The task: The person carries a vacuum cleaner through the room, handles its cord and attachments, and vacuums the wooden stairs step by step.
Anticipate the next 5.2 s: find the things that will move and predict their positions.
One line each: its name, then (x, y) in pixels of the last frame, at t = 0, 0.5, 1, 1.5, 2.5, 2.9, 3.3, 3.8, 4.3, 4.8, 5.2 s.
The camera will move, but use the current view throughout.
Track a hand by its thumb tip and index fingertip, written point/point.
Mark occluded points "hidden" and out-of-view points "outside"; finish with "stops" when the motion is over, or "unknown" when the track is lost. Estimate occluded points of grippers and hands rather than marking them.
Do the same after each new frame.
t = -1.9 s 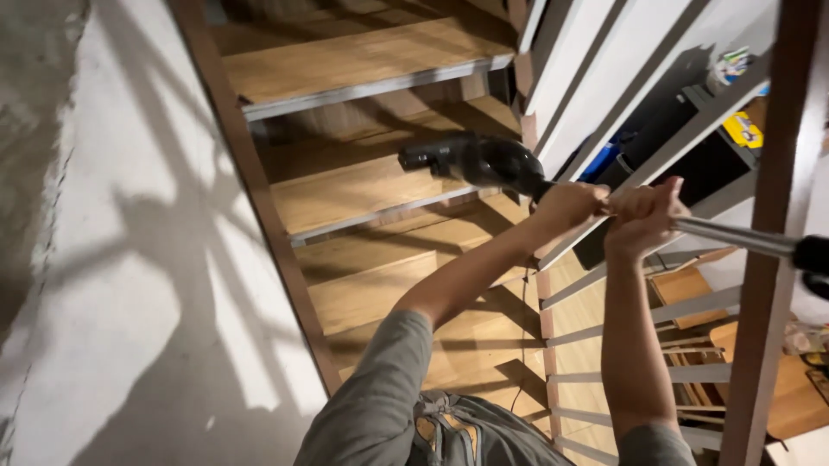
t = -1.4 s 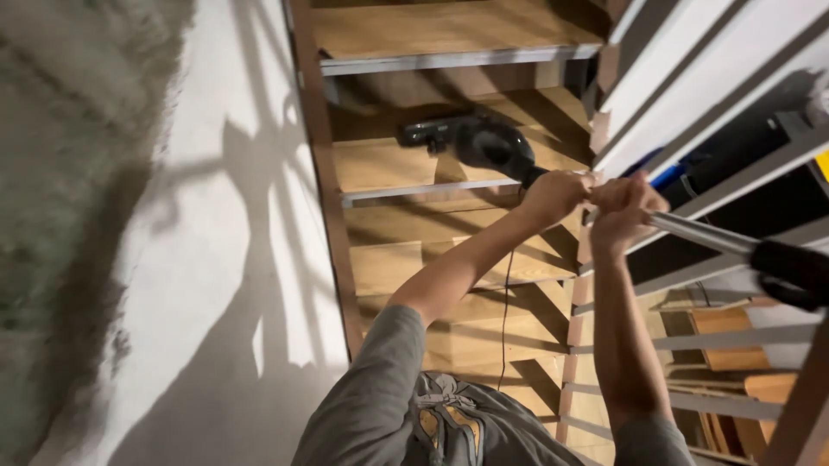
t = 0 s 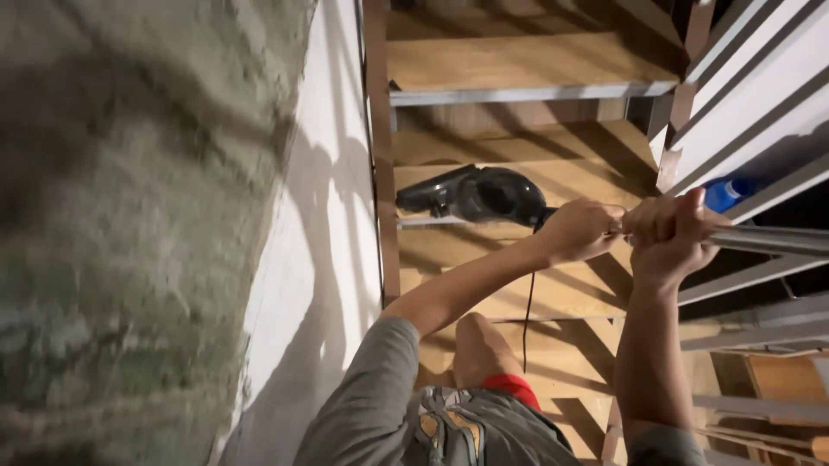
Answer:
black corded stick vacuum cleaner: (500, 195) (523, 111) outside outside outside outside outside outside outside outside outside
left hand: (617, 234)/(612, 232) (651, 101)/(647, 105) outside (606, 6)/(609, 0) (577, 11)/(560, 22) (610, 24)/(621, 8) (669, 36)/(656, 57) (810, 65)/(771, 85) (806, 14)/(798, 20) outside outside
right hand: (699, 198)/(671, 235) outside outside outside outside outside/(627, 14) outside/(647, 52) outside outside outside unknown

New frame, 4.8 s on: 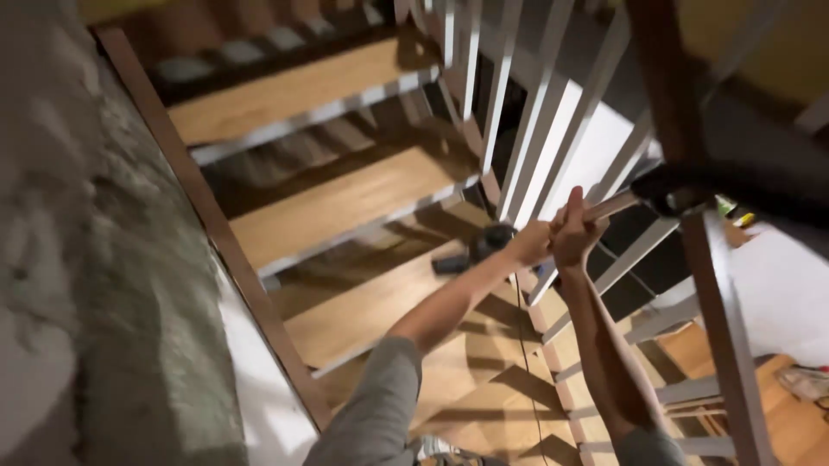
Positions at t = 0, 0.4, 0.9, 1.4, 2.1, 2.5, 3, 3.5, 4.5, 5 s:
black corded stick vacuum cleaner: (494, 242) (488, 214) (467, 132) (460, 126) (456, 131) (403, 144) (323, 173) (273, 207) (306, 200) (362, 139)
left hand: (566, 239)/(566, 235) (634, 185)/(629, 185) (572, 125)/(567, 132) (543, 148)/(545, 148) (540, 141)/(540, 140) (490, 155)/(495, 146) (412, 179)/(409, 167) (372, 199)/(371, 190) (421, 174)/(425, 179) (472, 116)/(478, 107)
right hand: (581, 190)/(570, 220) (722, 74)/(687, 113) (619, 83)/(600, 78) (564, 107)/(549, 136) (566, 92)/(560, 125) (501, 118)/(497, 151) (400, 147)/(403, 178) (345, 158)/(352, 196) (416, 130)/(427, 175) (470, 26)/(478, 74)

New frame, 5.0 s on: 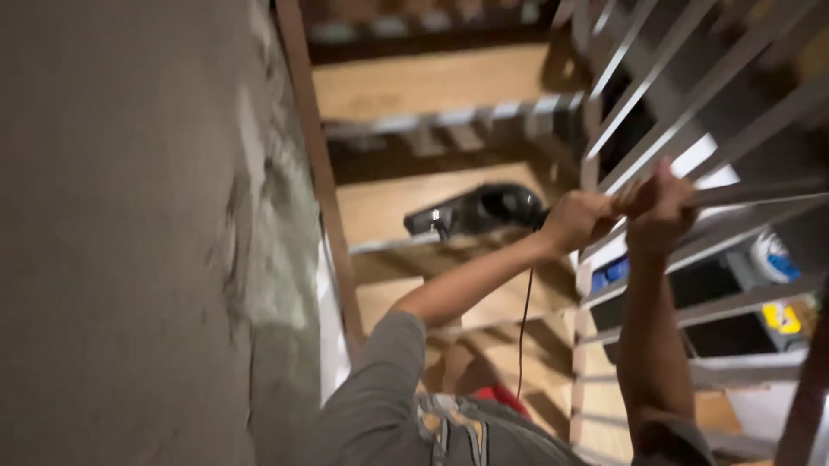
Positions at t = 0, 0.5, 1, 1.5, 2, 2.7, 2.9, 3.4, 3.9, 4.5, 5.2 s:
black corded stick vacuum cleaner: (503, 207) (583, 120) (600, 17) (588, 26) (565, 2) outside (437, 6) outside (417, 6) (464, 66) (473, 83)
left hand: (618, 217)/(627, 209) (754, 118)/(740, 115) (729, 50)/(783, 6) (686, 85)/(698, 70) (664, 57)/(680, 44) (557, 26)/(554, 20) (548, 5)/(547, 2) (464, 25)/(464, 16) (436, 44)/outside (426, 68)/(424, 56) (461, 74)/(449, 60)
right hand: (668, 167)/(655, 211) outside outside/(766, 19) outside/(726, 44) outside/(687, 30) outside outside outside/(468, 11) outside (677, 36)/(652, 62) (684, 89)/(660, 105)

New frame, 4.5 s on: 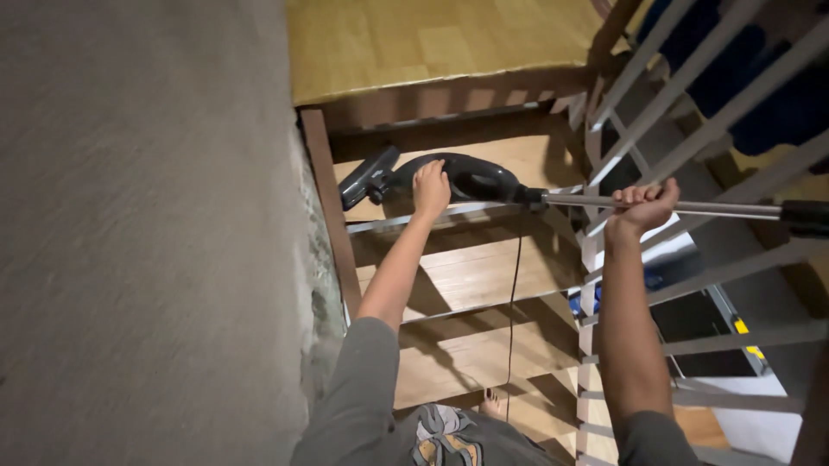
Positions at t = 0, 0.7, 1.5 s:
left hand: (444, 173)/(441, 161) (480, 187)/(467, 172) (571, 195)/(594, 173)
right hand: (676, 181)/(655, 200) (680, 211)/(660, 223) (670, 167)/(648, 189)

